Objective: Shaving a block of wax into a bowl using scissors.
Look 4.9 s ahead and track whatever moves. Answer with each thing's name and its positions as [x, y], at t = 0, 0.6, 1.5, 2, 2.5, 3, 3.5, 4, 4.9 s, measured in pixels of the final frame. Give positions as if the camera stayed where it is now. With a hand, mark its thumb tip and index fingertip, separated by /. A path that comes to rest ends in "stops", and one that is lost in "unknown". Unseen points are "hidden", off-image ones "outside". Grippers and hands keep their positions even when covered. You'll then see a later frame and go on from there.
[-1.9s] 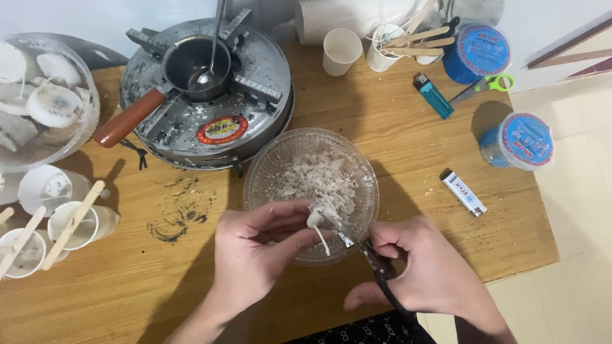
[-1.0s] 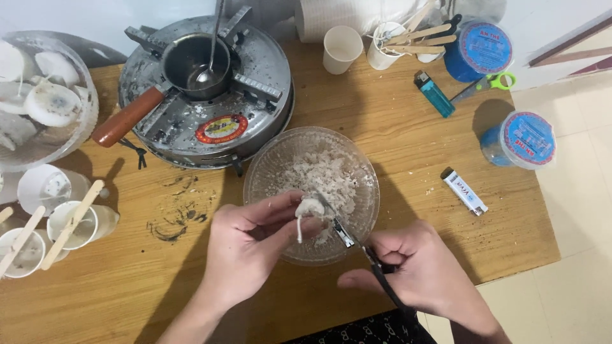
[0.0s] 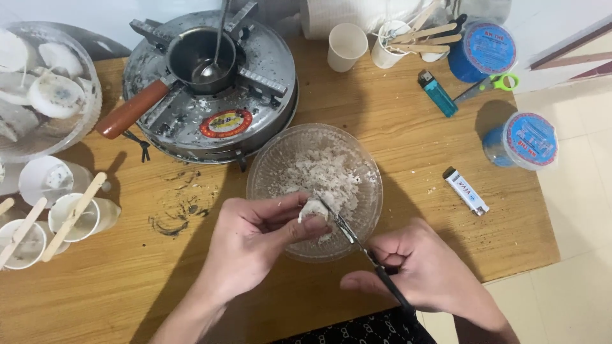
white wax piece with wick: [314, 212] [318, 216] [319, 221] [315, 203] [323, 211] [330, 217] [333, 218] [333, 215] [316, 194]
black-handled scissors: [362, 248] [363, 249] [365, 248] [376, 243] [370, 244] [373, 246] [376, 248] [371, 251] [366, 248]
left hand: [320, 221]/[322, 212] [325, 229]/[325, 222] [320, 234]/[323, 212] [315, 216]/[304, 196] [331, 227]/[311, 206] [340, 234]/[316, 207] [332, 236]/[326, 198] [332, 230]/[327, 207] [315, 208]/[302, 186]
right hand: [342, 284]/[407, 266] [336, 303]/[405, 268] [347, 307]/[409, 264] [345, 287]/[415, 256] [345, 287]/[407, 259] [349, 289]/[411, 260] [356, 291]/[418, 264] [346, 277]/[413, 270] [343, 274]/[412, 268]

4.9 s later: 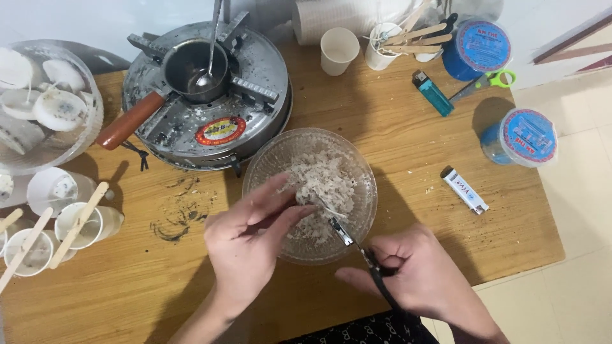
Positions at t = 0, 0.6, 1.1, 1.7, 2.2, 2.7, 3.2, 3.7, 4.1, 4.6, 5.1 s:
white wax piece with wick: [307, 197] [326, 216] [320, 209] [309, 199] [306, 197] [322, 227] [324, 223] [316, 202] [318, 204] [309, 201] [315, 201]
left hand: [306, 210]/[292, 189] [324, 229]/[324, 214] [310, 222]/[315, 210] [304, 215]/[302, 201] [297, 211]/[298, 199] [310, 226]/[313, 212] [307, 218]/[315, 209] [310, 216]/[314, 194] [319, 219]/[319, 194] [309, 211]/[311, 187] [320, 222]/[314, 189]
right hand: [338, 276]/[406, 268] [338, 292]/[405, 265] [335, 279]/[403, 270] [330, 271]/[394, 273] [333, 272]/[392, 279] [327, 300]/[395, 266] [326, 288]/[393, 279] [332, 264]/[388, 269] [336, 261]/[387, 270] [347, 252]/[384, 272] [325, 275]/[385, 273]

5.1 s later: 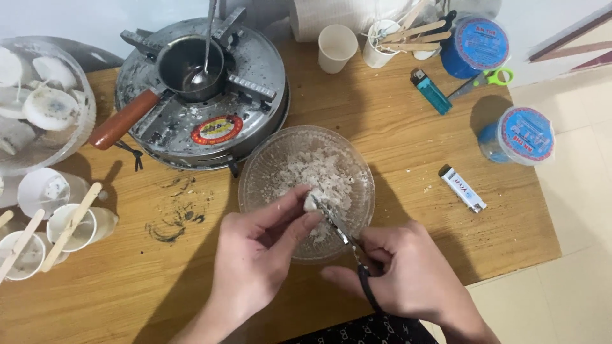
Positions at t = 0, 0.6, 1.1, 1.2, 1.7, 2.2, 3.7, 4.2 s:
black-handled scissors: [354, 247] [356, 240] [348, 240] [347, 242] [347, 243] [343, 239] [348, 245] [350, 250]
left hand: [318, 223]/[313, 189] [320, 221]/[306, 193] [317, 220]/[307, 193] [314, 218]/[305, 193] [307, 216]/[294, 184] [309, 221]/[294, 191] stops
right hand: [323, 276]/[384, 273] [322, 272]/[389, 267] [329, 259]/[387, 269] [327, 258]/[384, 269] [328, 259]/[387, 270] [316, 268]/[379, 266] [317, 282]/[385, 272] [326, 273]/[392, 276]

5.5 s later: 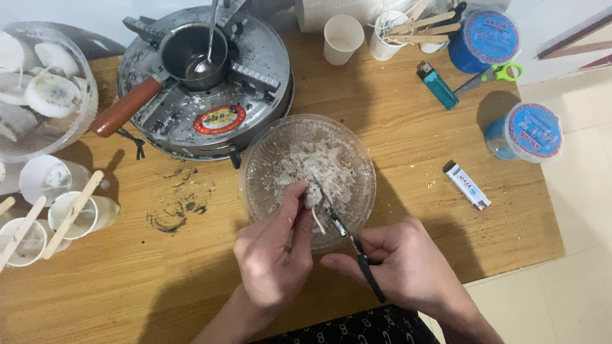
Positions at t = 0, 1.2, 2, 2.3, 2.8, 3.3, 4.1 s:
white wax piece with wick: [313, 195] [317, 194] [321, 195] [320, 192] [322, 196] [326, 199] [330, 202]
black-handled scissors: [352, 240] [360, 240] [379, 228] [370, 233] [368, 230] [378, 227] [377, 226]
left hand: [307, 209]/[299, 186] [320, 213]/[306, 185] [311, 198]/[330, 174] [308, 192]/[318, 189] [312, 193]/[312, 199] [320, 204]/[322, 185] [337, 219]/[328, 189]
right hand: [326, 264]/[389, 269] [329, 265]/[398, 254] [349, 266]/[414, 247] [339, 278]/[405, 253] [335, 269]/[400, 254] [353, 246]/[420, 249] [359, 245]/[420, 250]

